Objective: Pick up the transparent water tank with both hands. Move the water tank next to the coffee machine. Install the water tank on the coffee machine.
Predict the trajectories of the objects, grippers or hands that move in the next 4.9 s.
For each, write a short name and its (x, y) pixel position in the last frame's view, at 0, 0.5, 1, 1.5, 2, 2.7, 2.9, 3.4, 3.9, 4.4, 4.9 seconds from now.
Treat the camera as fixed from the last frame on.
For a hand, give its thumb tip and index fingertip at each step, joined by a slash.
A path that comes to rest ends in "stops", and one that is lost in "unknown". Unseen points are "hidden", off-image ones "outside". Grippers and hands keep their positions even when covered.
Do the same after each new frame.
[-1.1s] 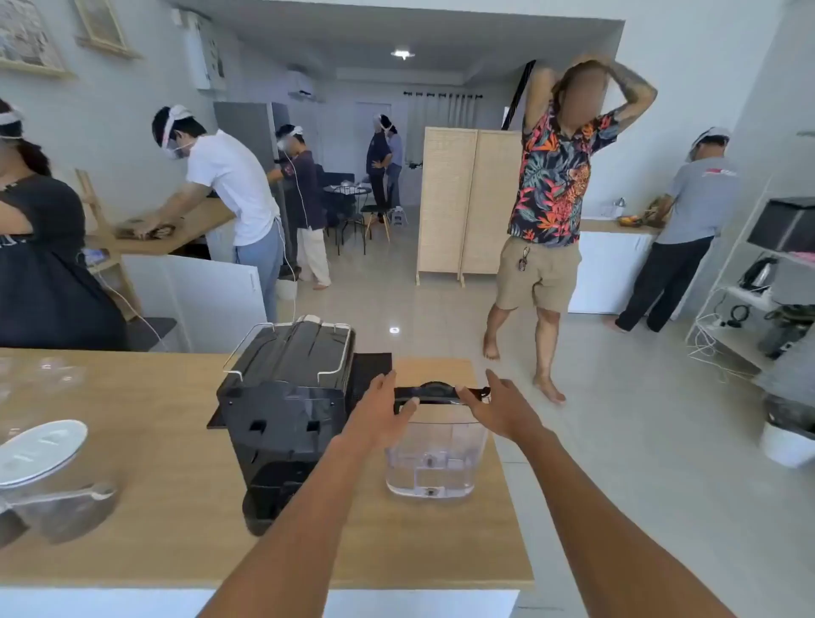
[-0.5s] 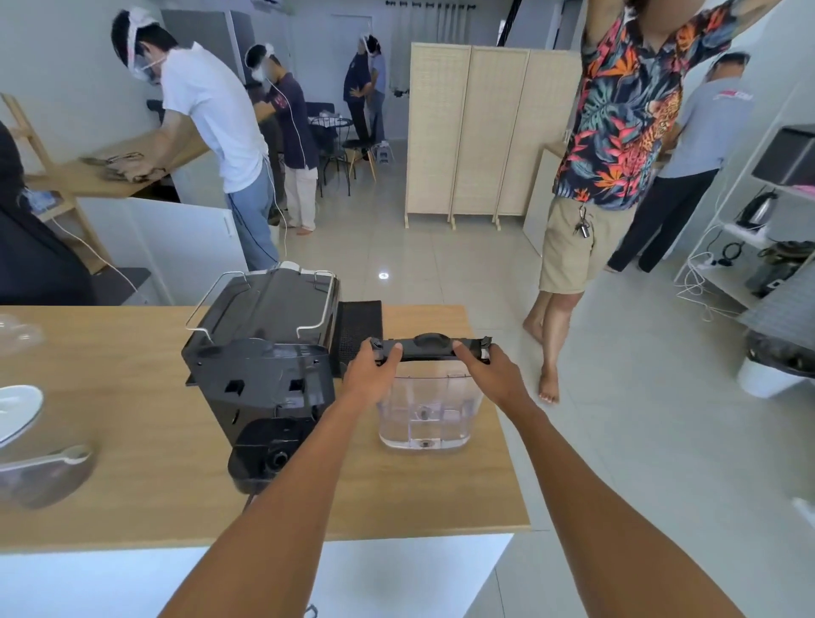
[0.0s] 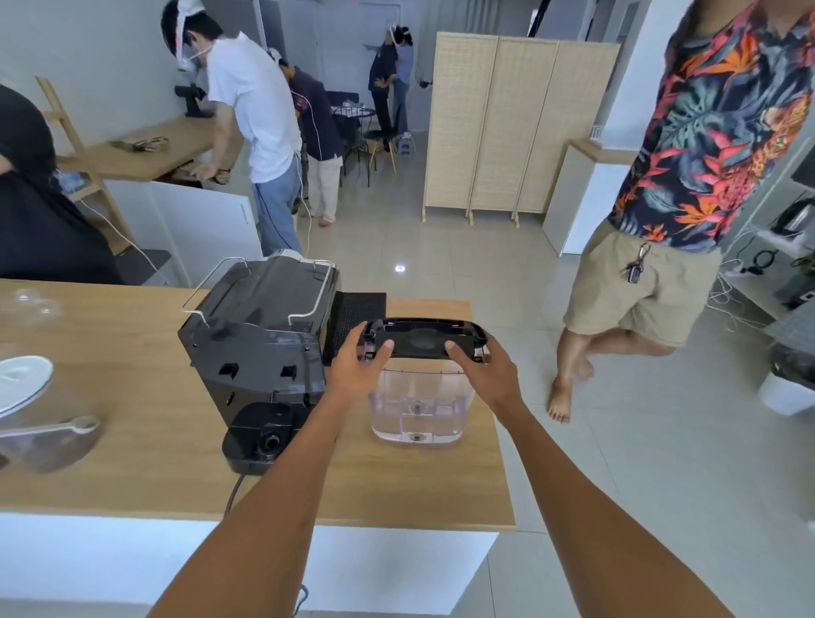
transparent water tank with black lid: (420, 389) (421, 390) (423, 389) (422, 391) (422, 390) (421, 385) (420, 390) (400, 418) (273, 419) (216, 378) (223, 379)
left hand: (392, 342)/(364, 322) (395, 343)/(369, 335) (373, 312)/(369, 337) (373, 339)/(376, 328) (397, 359)/(375, 323) (404, 386)/(382, 330) (404, 394)/(381, 333) (371, 421)/(333, 346) (239, 420)/(200, 339) (187, 371)/(151, 296) (197, 370)/(168, 303)
right hand: (449, 343)/(465, 331) (451, 340)/(476, 331) (481, 317)/(467, 345) (473, 343)/(476, 327) (463, 358)/(475, 327) (440, 396)/(468, 336) (441, 402)/(467, 339) (423, 423)/(447, 344) (299, 421)/(342, 332) (255, 384)/(298, 309) (261, 379)/(300, 311)

